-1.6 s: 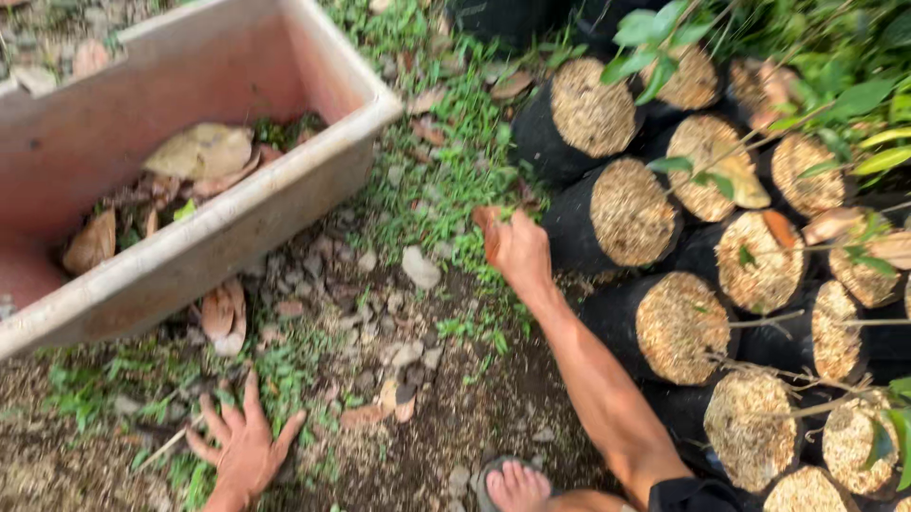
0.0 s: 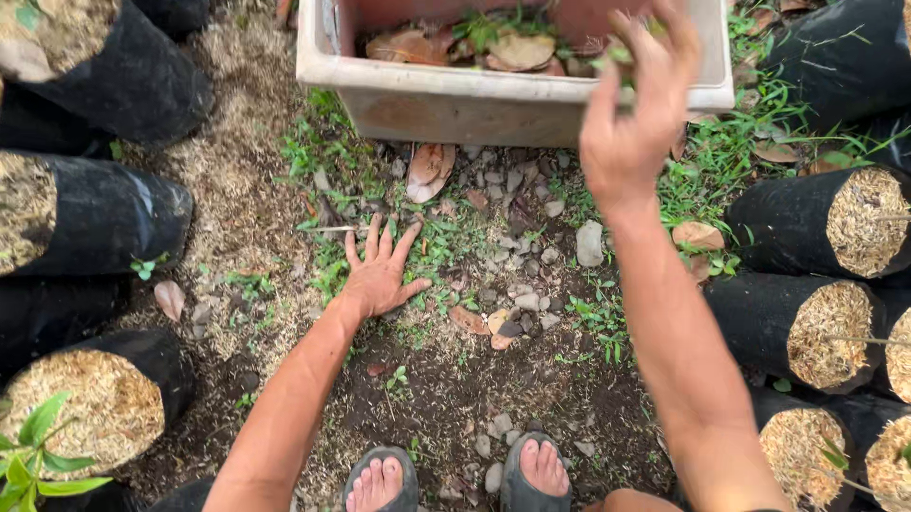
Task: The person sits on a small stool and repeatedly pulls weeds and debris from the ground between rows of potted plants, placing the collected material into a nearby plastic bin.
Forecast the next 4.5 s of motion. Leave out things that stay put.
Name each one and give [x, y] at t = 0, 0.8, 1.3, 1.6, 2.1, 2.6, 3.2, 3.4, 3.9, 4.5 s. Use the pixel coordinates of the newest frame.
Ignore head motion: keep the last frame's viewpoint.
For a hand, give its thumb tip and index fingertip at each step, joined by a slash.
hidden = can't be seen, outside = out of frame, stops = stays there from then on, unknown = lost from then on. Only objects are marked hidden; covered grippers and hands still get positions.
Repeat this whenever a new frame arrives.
pale pinkish-brown dead leaf: [430, 171] [437, 201] hidden hidden hidden hidden hidden hidden hidden [418, 17]
green weed tuft with roots: [572, 195] [572, 195] [572, 195] [528, 201] [495, 246] hidden hidden hidden hidden hidden
small green weed sprig: [251, 286] [251, 286] [251, 286] [251, 286] [251, 286] [251, 286] [251, 286] [258, 278] [275, 262] [298, 240]
left hand: [431, 282]/[415, 223] [423, 197]/[427, 174] unknown
right hand: [609, 79]/[625, 45] [557, 240]/[572, 213] [554, 237]/[587, 208] [517, 242]/[503, 224] [522, 230]/[520, 231] [567, 91]/[573, 67] [512, 251]/[513, 230] [483, 282]/[495, 222] [487, 305]/[493, 220] [493, 304]/[496, 218]

